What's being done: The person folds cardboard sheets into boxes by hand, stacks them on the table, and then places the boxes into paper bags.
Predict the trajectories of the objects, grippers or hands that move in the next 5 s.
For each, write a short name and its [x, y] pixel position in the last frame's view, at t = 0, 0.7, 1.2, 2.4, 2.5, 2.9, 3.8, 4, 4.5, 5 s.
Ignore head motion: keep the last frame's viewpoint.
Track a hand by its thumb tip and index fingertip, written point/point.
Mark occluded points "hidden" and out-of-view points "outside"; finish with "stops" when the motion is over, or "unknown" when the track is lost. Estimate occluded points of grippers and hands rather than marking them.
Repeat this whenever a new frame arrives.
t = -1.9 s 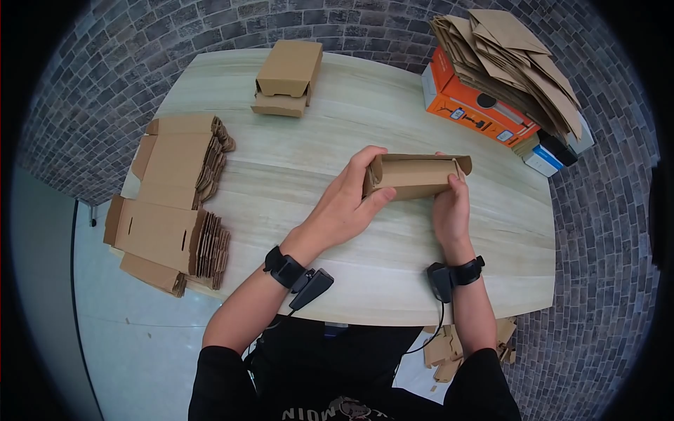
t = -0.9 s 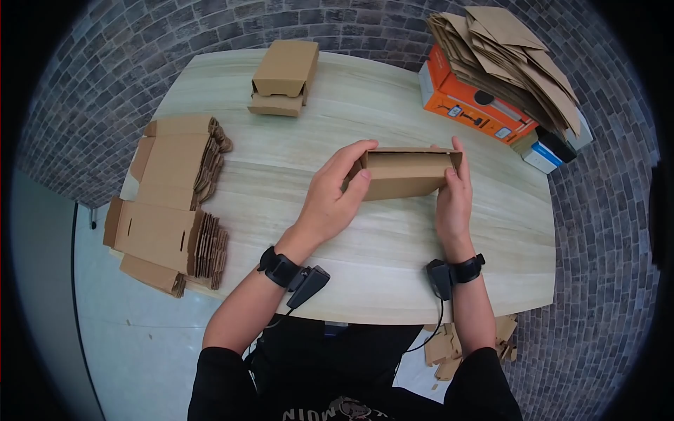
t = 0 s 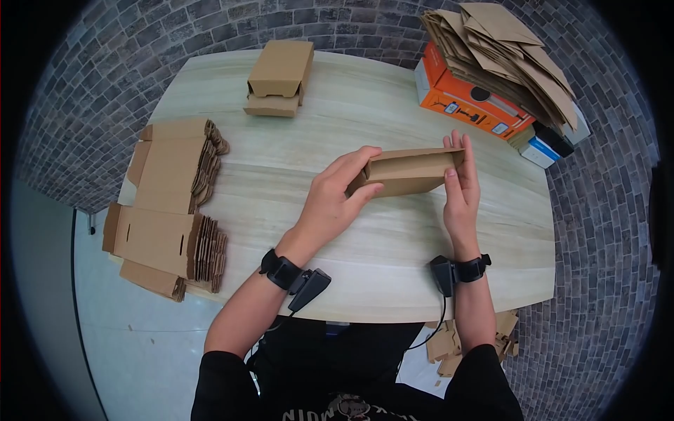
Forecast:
brown cardboard box: [409, 173] [408, 170] [404, 170] [403, 171] [403, 171] [404, 172] [321, 71] [280, 27] [280, 55] [280, 55]
left hand: [378, 188]/[375, 148] [380, 190]/[372, 133] [374, 185]/[371, 145] [372, 188]/[378, 170] [375, 191]/[379, 172] [381, 199]/[371, 145] [317, 109]/[301, 84] [271, 45]/[278, 13] [143, 128]/[146, 122] [114, 236]/[112, 238]
right hand: [453, 168]/[467, 132] [457, 167]/[470, 132] [454, 164]/[452, 144] [457, 159]/[448, 149] [458, 159]/[448, 149] [459, 159]/[444, 141] [444, 162]/[427, 160] [436, 166]/[424, 166] stops

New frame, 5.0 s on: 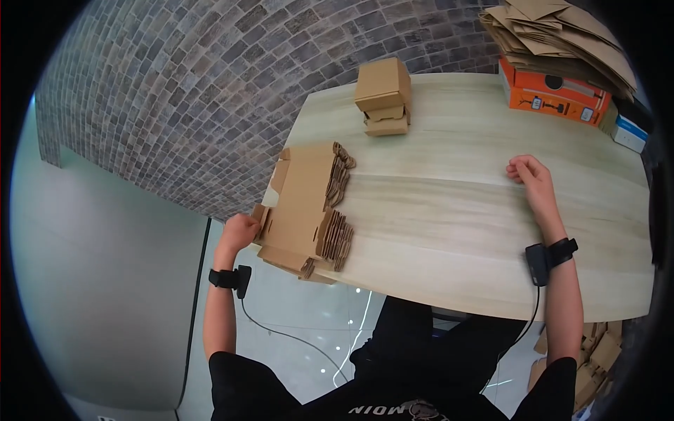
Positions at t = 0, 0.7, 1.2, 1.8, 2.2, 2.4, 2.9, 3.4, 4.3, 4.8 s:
brown foldable cardboard box: [298, 207] [299, 201] [420, 137] [478, 166] [479, 186] [478, 191] [480, 195] [471, 189] [468, 184] [491, 168]
left hand: [256, 226]/[254, 228] [258, 220]/[254, 219] [363, 170]/[356, 137] [445, 176]/[451, 149] [433, 176]/[444, 148] [424, 176]/[440, 143] [435, 164]/[451, 145] [441, 159]/[445, 140] [434, 161]/[449, 154] [473, 182]/[447, 136]
right hand: [519, 162]/[511, 165] [518, 162]/[511, 165] [518, 166]/[509, 162] [518, 179]/[508, 169] [518, 180]/[509, 157] [525, 176]/[511, 154] [516, 167]/[507, 147] [514, 160]/[505, 146] [482, 199]/[491, 144] [522, 156]/[505, 151]

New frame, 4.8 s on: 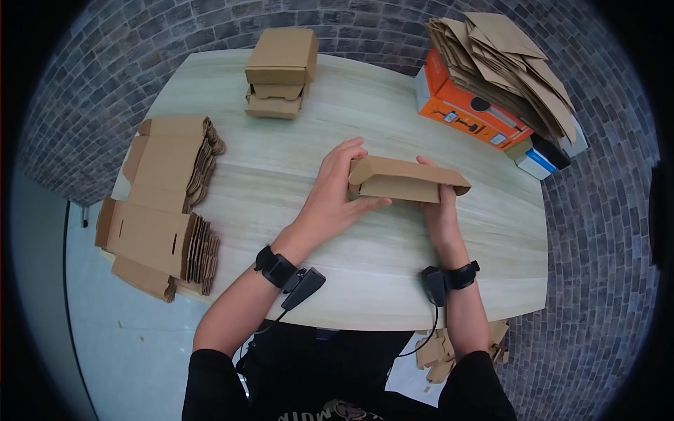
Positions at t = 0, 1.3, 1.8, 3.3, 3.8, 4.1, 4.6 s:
brown foldable cardboard box: [402, 180] [401, 173] [402, 175] [405, 178] [398, 177] [400, 183] [409, 137]
left hand: [387, 197]/[364, 137] [371, 176]/[353, 128] [353, 159]/[356, 129] [366, 176]/[364, 127] [361, 176]/[365, 139] [363, 189]/[367, 155] [367, 160]/[379, 128]
right hand: [443, 174]/[417, 162] [471, 181]/[455, 142] [460, 183]/[459, 144] [472, 170]/[446, 143] [457, 175]/[440, 147] [455, 192]/[439, 150] [465, 176]/[451, 153]

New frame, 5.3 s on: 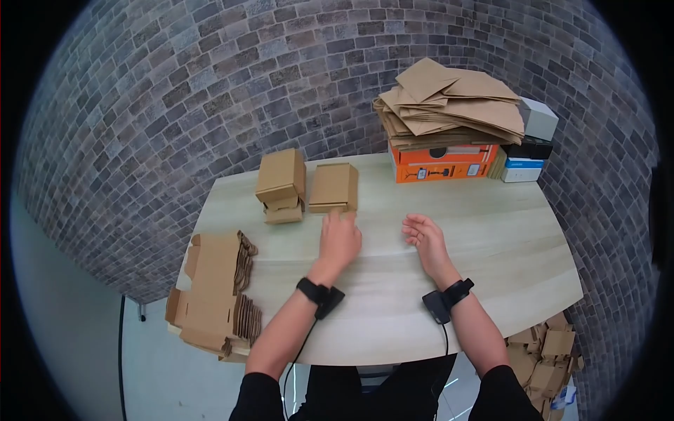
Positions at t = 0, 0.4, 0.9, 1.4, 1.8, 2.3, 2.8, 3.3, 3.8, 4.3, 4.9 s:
brown foldable cardboard box: [334, 187] [328, 185] [325, 185] [317, 191] stops
brown foldable cardboard box: [211, 290] [211, 290] [211, 290] [211, 290] [212, 292] [212, 292] [201, 280] [334, 216] [364, 225] [379, 265] [375, 269]
left hand: [355, 231]/[353, 212] [356, 207]/[345, 198] [367, 200]/[365, 189] [164, 286]/[163, 285] [171, 298]/[172, 299] [181, 303]/[178, 303] [165, 283]/[161, 284] [305, 255]/[296, 217] [332, 256]/[334, 228] [330, 259]/[336, 239] [339, 246]/[343, 236]
right hand: [418, 224]/[409, 217] [418, 223]/[408, 217] [418, 224]/[409, 218] [415, 224]/[407, 219] [416, 224]/[407, 219] [416, 224]/[407, 219] [414, 225]/[406, 219] [407, 234]/[391, 231] [396, 244]/[393, 233] [410, 244]/[393, 224] [401, 245]/[389, 221]

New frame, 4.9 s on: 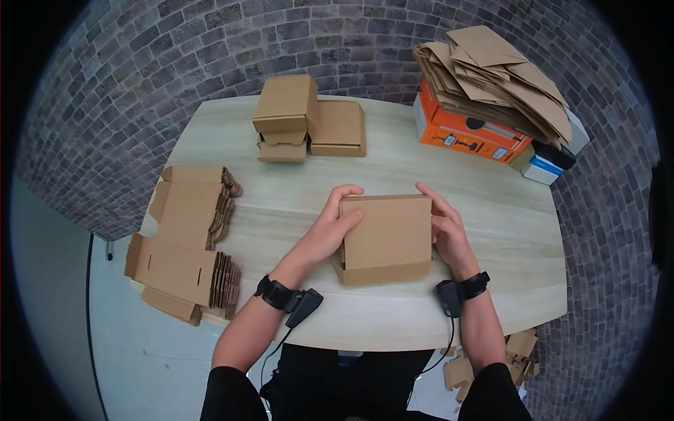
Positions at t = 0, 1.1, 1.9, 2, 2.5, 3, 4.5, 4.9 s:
brown foldable cardboard box: [386, 238] [376, 228] [400, 212] [402, 209] [402, 208] [399, 209] [384, 180] [397, 164]
left hand: [360, 208]/[363, 194] [342, 199]/[356, 191] [385, 237]/[361, 183] [382, 233]/[357, 176] [374, 225]/[343, 170] [369, 224]/[361, 182] [398, 215]/[395, 209] [407, 196]/[413, 199]
right hand: [431, 220]/[419, 187] [427, 263]/[415, 191] [435, 201]/[430, 178] [440, 199]/[439, 173] [435, 201]/[438, 173] [435, 200]/[436, 177] [399, 231]/[439, 174] [424, 218]/[451, 176]

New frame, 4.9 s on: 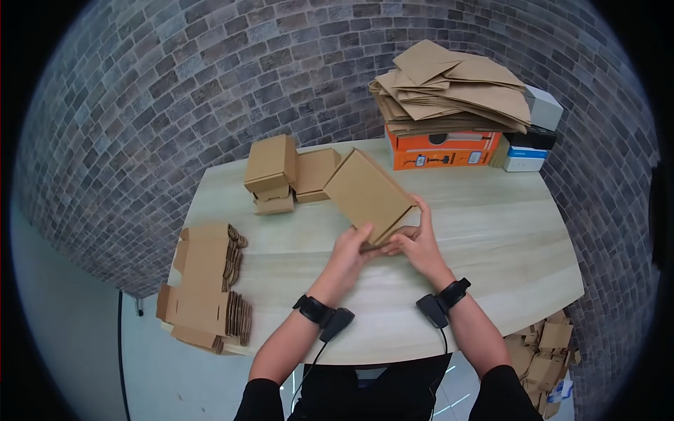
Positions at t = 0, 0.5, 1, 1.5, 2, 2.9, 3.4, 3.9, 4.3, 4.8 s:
brown foldable cardboard box: [370, 196] [366, 165] stops
brown foldable cardboard box: [200, 286] [200, 286] [200, 286] [203, 290] [201, 286] [335, 210] [355, 221] [365, 262] [369, 265] [359, 254]
left hand: [370, 223]/[382, 224] [350, 211]/[357, 210] [157, 287]/[155, 285] [177, 311]/[175, 312] [174, 297]/[168, 294] [307, 252]/[306, 211] [323, 254]/[322, 223] [318, 257]/[326, 227] [329, 238]/[332, 221] [316, 230]/[319, 217]
right hand: [390, 238]/[412, 195] [418, 211]/[405, 212] [412, 214]/[400, 220] [412, 213]/[400, 218] [413, 215]/[401, 219] [397, 239]/[389, 218] [400, 237]/[392, 210] [405, 239]/[390, 214] [397, 237]/[385, 213] [392, 239]/[385, 212]

